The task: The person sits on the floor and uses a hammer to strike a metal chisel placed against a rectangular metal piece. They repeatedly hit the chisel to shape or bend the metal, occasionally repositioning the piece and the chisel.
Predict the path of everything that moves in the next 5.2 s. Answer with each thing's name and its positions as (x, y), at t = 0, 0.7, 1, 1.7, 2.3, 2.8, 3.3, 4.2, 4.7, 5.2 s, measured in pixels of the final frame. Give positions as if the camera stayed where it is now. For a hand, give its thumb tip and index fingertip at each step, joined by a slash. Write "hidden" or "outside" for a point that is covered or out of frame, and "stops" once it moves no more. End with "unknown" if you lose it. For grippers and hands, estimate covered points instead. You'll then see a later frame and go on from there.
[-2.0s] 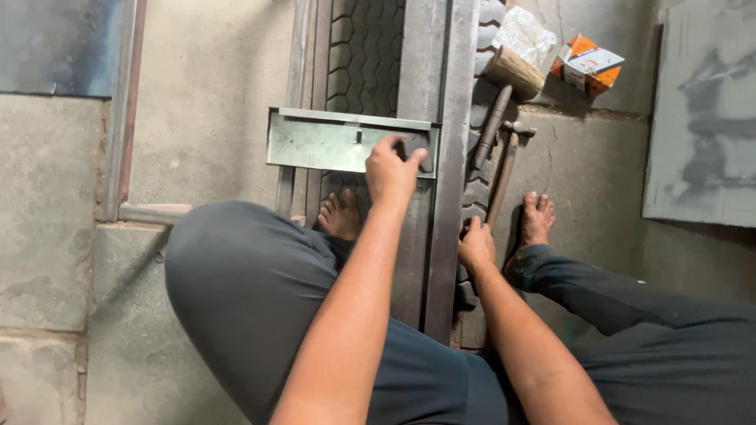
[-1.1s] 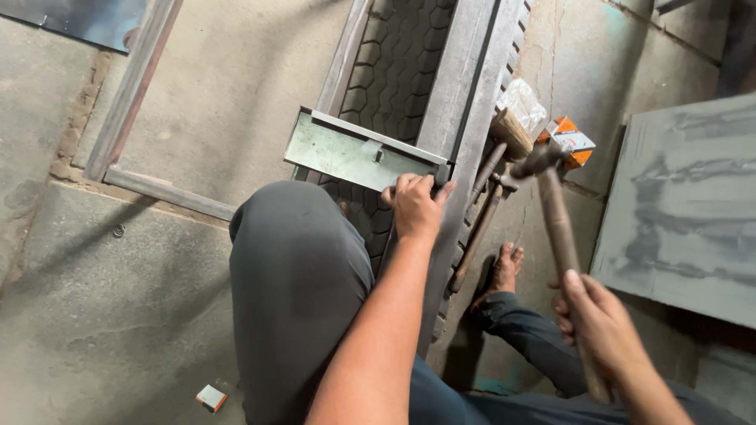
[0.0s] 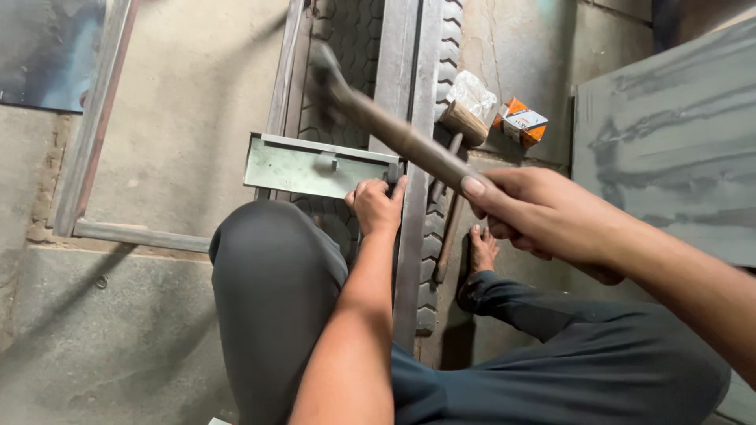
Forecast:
large ball-peen hammer with wooden handle: (437, 163) (456, 192) (509, 213) (513, 266) (502, 261) (501, 266) (490, 231) (480, 184) (450, 191) (470, 187)
dark wide-blade metal chisel: (393, 175) (399, 179) (390, 179) (371, 182) (373, 175) (383, 186) (394, 179) (392, 187) (388, 189) (389, 180)
left hand: (408, 184)/(393, 196) (409, 187)/(392, 196) (404, 184)/(391, 193) (379, 169)/(375, 166) (379, 176)/(372, 177) (384, 182)/(376, 178) (405, 182)/(398, 190) stops
right hand: (475, 194)/(482, 212) (459, 217)/(490, 220) (531, 230)/(523, 266) (508, 265)/(504, 294) (495, 269)/(500, 290) (493, 271)/(497, 293) (499, 255)/(494, 276) (483, 196)/(493, 207) (464, 207)/(480, 231) (488, 209)/(487, 233)

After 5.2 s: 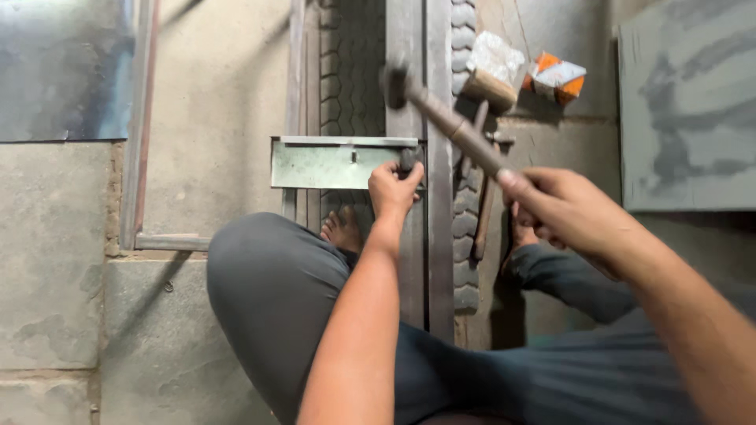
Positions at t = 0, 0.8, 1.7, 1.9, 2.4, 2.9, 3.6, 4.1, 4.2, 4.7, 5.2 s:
large ball-peen hammer with wooden handle: (490, 162) (487, 230) (480, 220) (482, 215) (491, 212) (516, 157) (501, 197) (474, 217) stops
dark wide-blade metal chisel: (408, 161) (288, 29) (428, 303) (419, 293) stops
rectangular sheet-metal panel with slot: (345, 163) (345, 163) (345, 163) (345, 163) (338, 164) (322, 174) (328, 187) stops
left hand: (418, 166)/(412, 173) (294, 41)/(293, 47) (424, 308)/(421, 294) (435, 266)/(422, 237) (373, 205)/(368, 118) (380, 209)/(357, 122) (408, 166)/(383, 121) (437, 179)/(434, 149) (433, 180)/(430, 147) (240, 258)/(172, 232) outside
right hand: (513, 184)/(516, 209) (480, 215)/(492, 212) (461, 236)/(482, 221) (460, 234)/(491, 216) (485, 205)/(518, 197) (510, 156)/(511, 159) (499, 215)/(515, 193) (498, 221)/(504, 223) (506, 215)/(508, 220) (488, 232)/(503, 200) (379, 250)/(387, 233)

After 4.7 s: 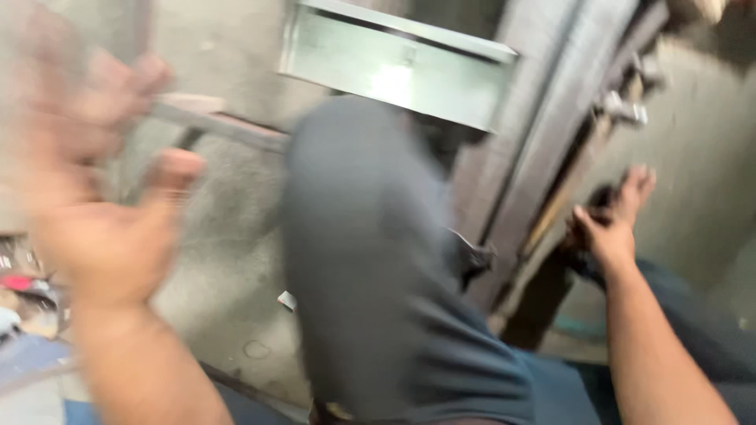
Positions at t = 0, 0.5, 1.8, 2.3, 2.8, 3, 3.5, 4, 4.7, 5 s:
large ball-peen hammer with wooden handle: (567, 189) (567, 189) (567, 189) (605, 213) (622, 212) (672, 218) (689, 245) (630, 199) outside outside
rectangular sheet-metal panel with slot: (396, 65) (396, 65) (396, 65) (440, 91) (423, 77) (424, 75) (423, 73) (426, 78) (432, 106) (413, 86)
left hand: (211, 193)/(107, 120) (297, 318)/(282, 311) (72, 168)/(11, 158) (503, 97)/(578, 49) (457, 165)/(525, 29) (463, 162)/(518, 31) (458, 163)/(510, 35) (459, 161)/(510, 39) (509, 105)/(433, 38) (453, 125)/(440, 157)
right hand: (579, 210)/(629, 181) (433, 176)/(452, 156) (659, 221)/(677, 223) (569, 233)/(607, 213) (609, 216)/(654, 216) (662, 209)/(652, 227) (688, 285)/(747, 253) (628, 226)/(687, 191) outside/(717, 359) outside/(712, 354)

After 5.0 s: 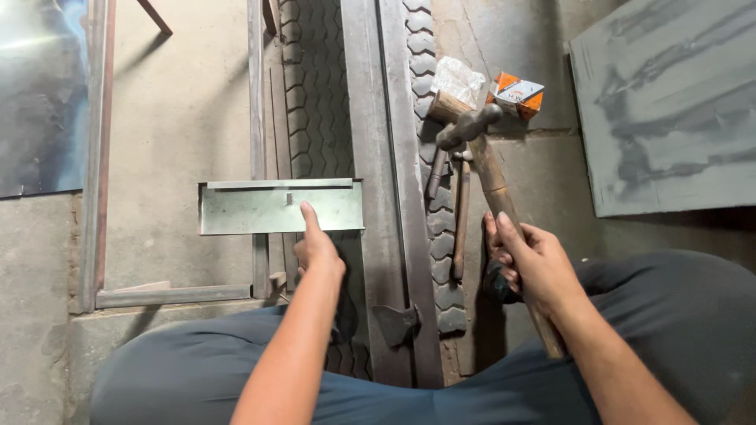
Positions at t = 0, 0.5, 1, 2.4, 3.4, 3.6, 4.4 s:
large ball-peen hammer with wooden handle: (502, 213) (501, 218) (436, 234) (428, 248) (427, 225) (427, 222) (452, 219)
rectangular sheet-metal panel with slot: (281, 207) (352, 98) (351, 127) (358, 152) (368, 144) (373, 142) (311, 158)
left hand: (306, 208)/(316, 237) (354, 133)/(341, 141) (366, 151)/(340, 115) (379, 181)/(358, 134) (390, 180)/(367, 123) (388, 181)/(362, 117) (263, 157)/(260, 150)
right hand: (503, 216)/(493, 242) (513, 230)/(502, 246) (439, 253)/(441, 262) (427, 249)/(442, 269) (423, 227)/(438, 255) (422, 225)/(439, 252) (451, 222)/(460, 252)

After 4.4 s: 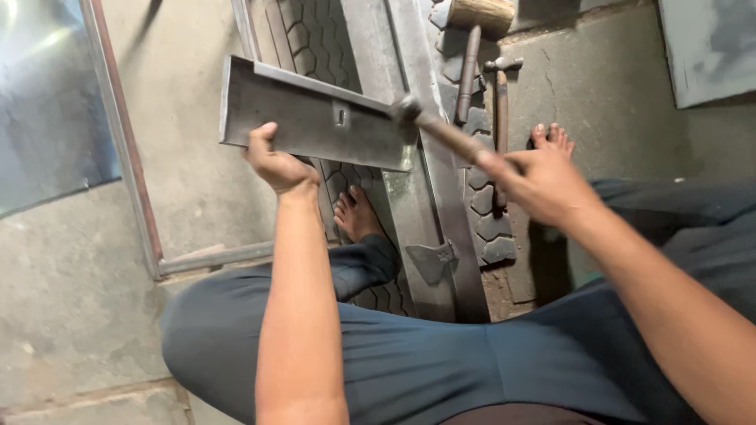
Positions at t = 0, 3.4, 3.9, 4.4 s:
large ball-peen hammer with wooden handle: (484, 159) (439, 200) (432, 214) (433, 206)
rectangular sheet-metal panel with slot: (319, 116) hidden hidden (338, 133)
right hand: (485, 162)/(503, 192) (435, 204)/(440, 219) (438, 220)/(455, 235) (436, 213)/(457, 227)

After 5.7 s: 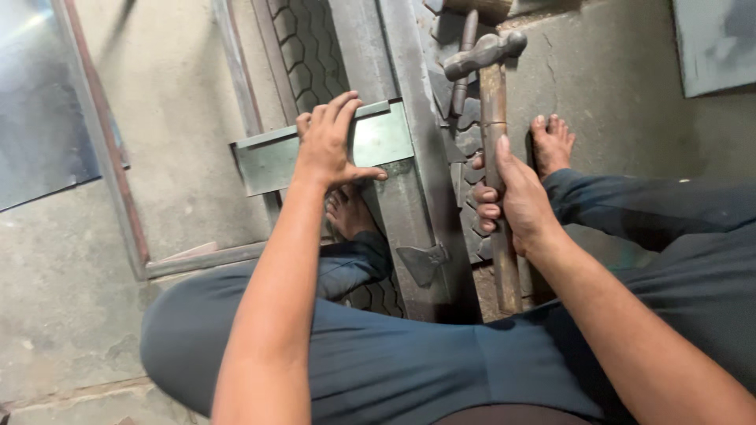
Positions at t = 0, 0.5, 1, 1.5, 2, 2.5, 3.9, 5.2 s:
large ball-peen hammer with wooden handle: (496, 171) (486, 184) (461, 215) (462, 181) (460, 179) (498, 161) (470, 251) (470, 251)
rectangular sheet-metal panel with slot: (324, 149) (334, 120) (332, 121) (329, 125) (328, 131) (325, 123) (397, 86) (313, 161)
left hand: (380, 182)/(352, 97) (398, 157)/(370, 74) (392, 150)/(367, 72) (393, 156)/(367, 79) (390, 156)/(363, 80) (416, 140)/(379, 123) (208, 65)/(250, 74) (265, 159)/(256, 167)
right hand: (503, 138)/(474, 166) (510, 159)/(468, 183) (482, 182)/(451, 208) (476, 156)/(446, 184) (469, 141)/(447, 173) (486, 179)/(502, 158) (553, 77)/(504, 74) (407, 148)/(392, 147)

